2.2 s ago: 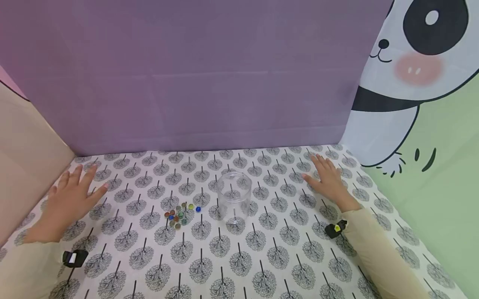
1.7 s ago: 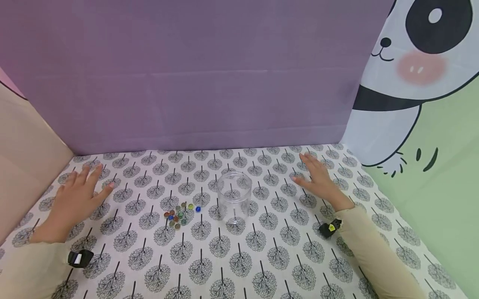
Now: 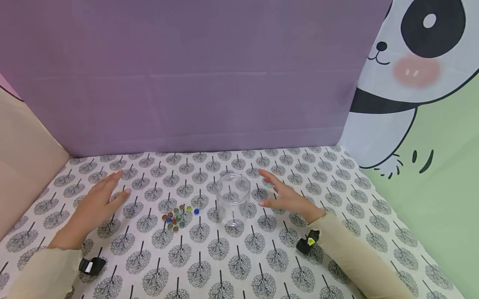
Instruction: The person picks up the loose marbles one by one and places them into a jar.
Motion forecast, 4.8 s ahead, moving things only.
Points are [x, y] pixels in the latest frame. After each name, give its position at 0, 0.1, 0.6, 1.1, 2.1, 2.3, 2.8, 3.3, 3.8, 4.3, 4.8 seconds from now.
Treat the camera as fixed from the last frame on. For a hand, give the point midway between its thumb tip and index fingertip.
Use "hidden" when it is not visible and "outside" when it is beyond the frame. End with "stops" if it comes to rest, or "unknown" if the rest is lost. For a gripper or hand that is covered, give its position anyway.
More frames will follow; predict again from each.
left hand: [123, 178] [123, 179] [130, 180] [141, 185] [157, 201] [158, 206] [158, 212] [161, 214] stops
right hand: [252, 184] [250, 185] [241, 189] [235, 190] [229, 193] stops

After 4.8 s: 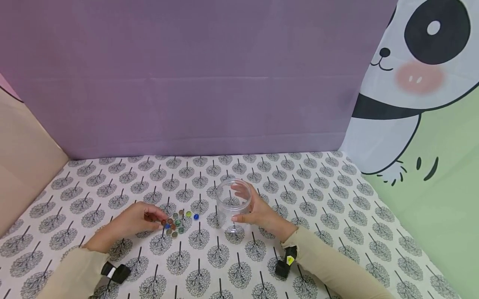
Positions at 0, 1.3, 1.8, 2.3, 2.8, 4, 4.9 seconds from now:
red glass marble: [164, 222] [162, 219] [161, 216] [164, 213] [172, 208] [189, 205] [195, 200]
left hand: [162, 222] [160, 220] [160, 215] [163, 211] [169, 207] [184, 205] [191, 202]

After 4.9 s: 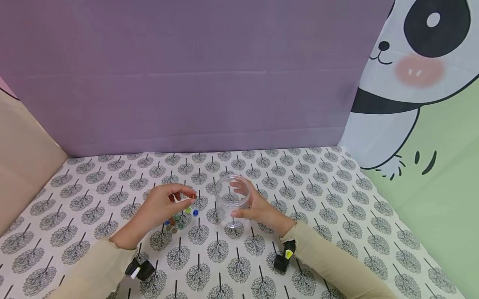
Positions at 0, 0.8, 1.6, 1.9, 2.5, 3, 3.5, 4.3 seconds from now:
red glass marble: [194, 196] [204, 193] [213, 192] [215, 192] [219, 189] [223, 188] stops
left hand: [190, 198] [200, 195] [208, 192] [210, 192] [214, 190] [217, 189] stops

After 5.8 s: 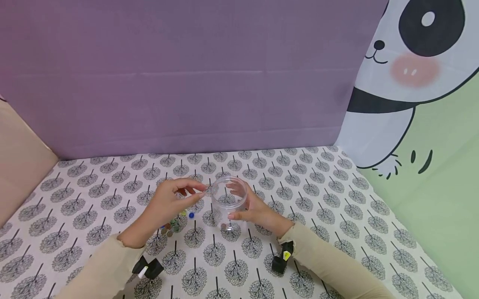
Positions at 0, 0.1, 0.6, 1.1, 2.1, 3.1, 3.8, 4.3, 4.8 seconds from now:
left hand: [200, 190] [199, 191] [192, 194] [187, 199] [177, 204] [166, 209] [162, 217] [161, 219] [161, 224]

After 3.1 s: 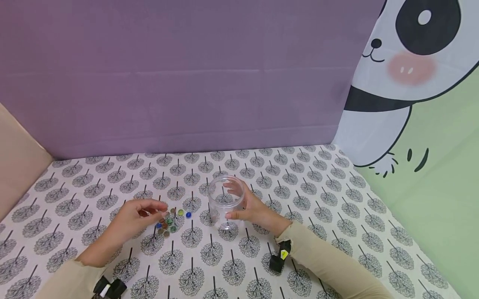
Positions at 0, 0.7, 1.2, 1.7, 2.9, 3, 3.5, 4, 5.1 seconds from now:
blue glass marble: [159, 225] [159, 225] [159, 225] [159, 226] [160, 216] [161, 215] [165, 209] [171, 206] [181, 198]
left hand: [162, 209] [158, 217] [158, 219] [158, 224] [159, 216] [160, 214] [163, 208] [168, 203] [178, 200]

